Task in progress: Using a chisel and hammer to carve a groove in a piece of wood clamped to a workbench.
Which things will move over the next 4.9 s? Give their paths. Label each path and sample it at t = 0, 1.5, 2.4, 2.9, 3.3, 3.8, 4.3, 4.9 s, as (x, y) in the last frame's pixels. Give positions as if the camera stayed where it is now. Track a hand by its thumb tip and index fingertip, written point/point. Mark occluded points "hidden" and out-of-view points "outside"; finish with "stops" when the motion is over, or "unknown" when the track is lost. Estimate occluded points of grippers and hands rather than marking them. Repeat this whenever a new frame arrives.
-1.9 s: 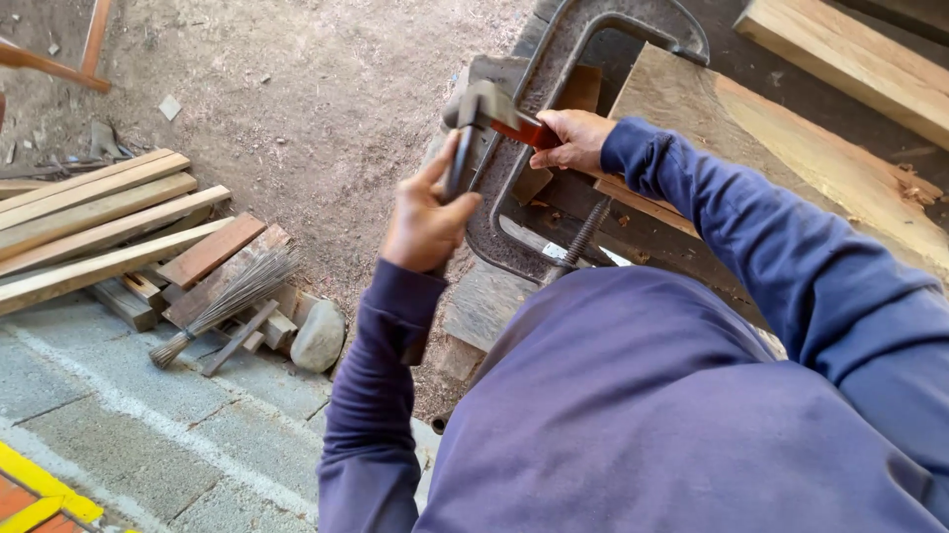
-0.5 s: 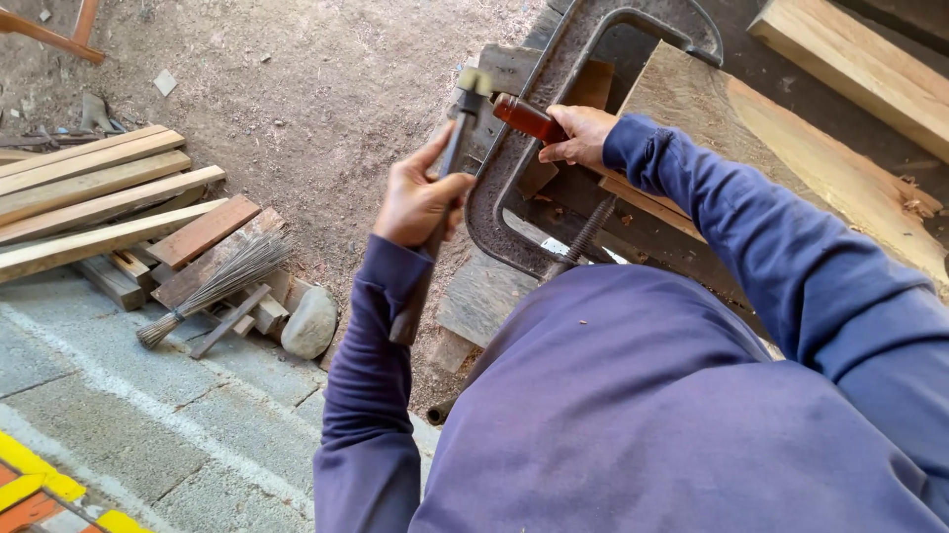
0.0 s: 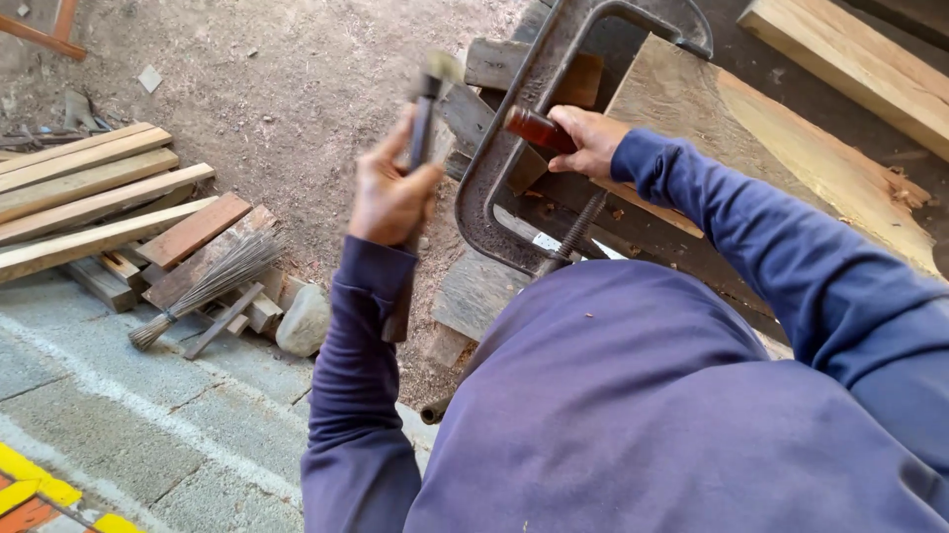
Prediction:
claw hammer: (415, 170) (397, 146) (409, 165) (438, 184) (442, 195) (444, 192) (463, 193) (447, 190)
chisel with red-brown handle: (558, 138) (564, 122) (575, 149) (610, 133) (627, 129) (592, 142) (560, 160) (559, 157)
left hand: (444, 182)/(426, 116) (435, 154)/(389, 74) (444, 172)/(405, 93) (466, 192)/(433, 113) (465, 202)/(436, 125) (468, 200)/(439, 119) (492, 215)/(476, 138) (481, 201)/(457, 127)
right hand: (550, 167)/(551, 140) (551, 155)/(546, 122) (569, 178)/(561, 142) (587, 170)/(580, 129) (594, 162)/(592, 110) (574, 169)/(572, 130) (557, 180)/(553, 149) (554, 170)/(560, 139)

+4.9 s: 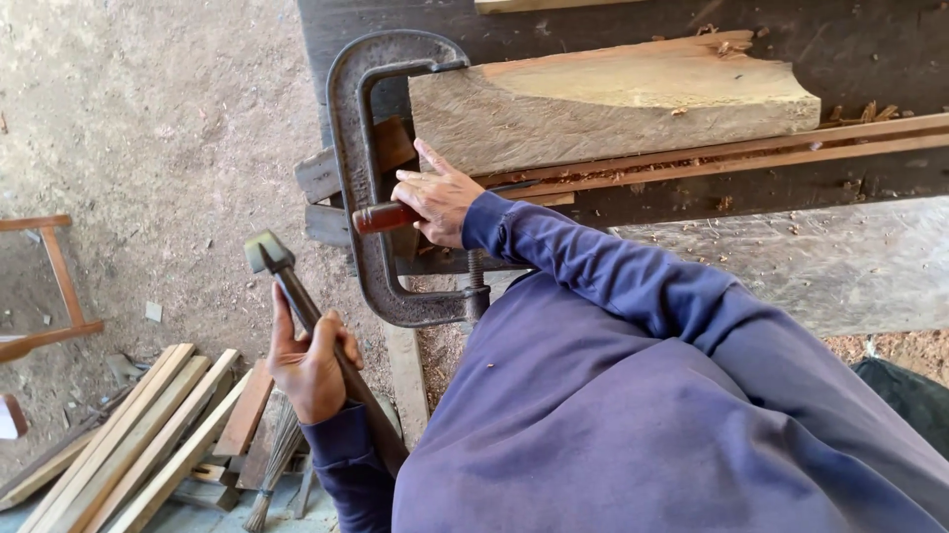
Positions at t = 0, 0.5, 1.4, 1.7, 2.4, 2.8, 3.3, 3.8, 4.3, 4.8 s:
claw hammer: (316, 329) (316, 324) (342, 324) (342, 323) (405, 280) (448, 253) (463, 200) (473, 138) stops
chisel with red-brown handle: (412, 212) (416, 214) (446, 245) (446, 236) (677, 180) (704, 178) (920, 141) (943, 201) (941, 191) (937, 185)
left hand: (348, 317)/(292, 274) (344, 312)/(294, 269) (363, 322)/(319, 276) (364, 326)/(319, 278) (424, 289)/(378, 234) (467, 267)/(422, 208) (478, 209)/(443, 154) (482, 160)/(468, 95) (473, 167)/(464, 110) (474, 162)/(459, 114)
right hand: (418, 224)/(402, 198) (420, 227)/(399, 203) (432, 263)/(421, 238) (439, 251)/(430, 226) (640, 185)/(640, 184) (664, 173)/(670, 173) (857, 172)/(850, 169) (930, 182)/outside (913, 160)/(944, 166) (906, 150)/(929, 165)

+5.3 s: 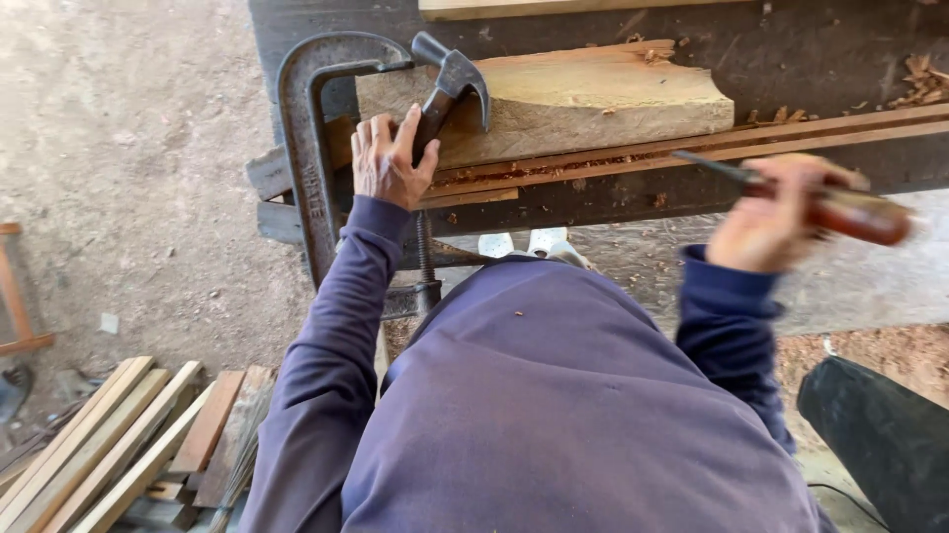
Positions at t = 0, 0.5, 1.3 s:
chisel with red-brown handle: (798, 197) (799, 159) (858, 143)
right hand: (818, 161)/(846, 160) (774, 130)/(820, 125) (834, 115)/(845, 118)

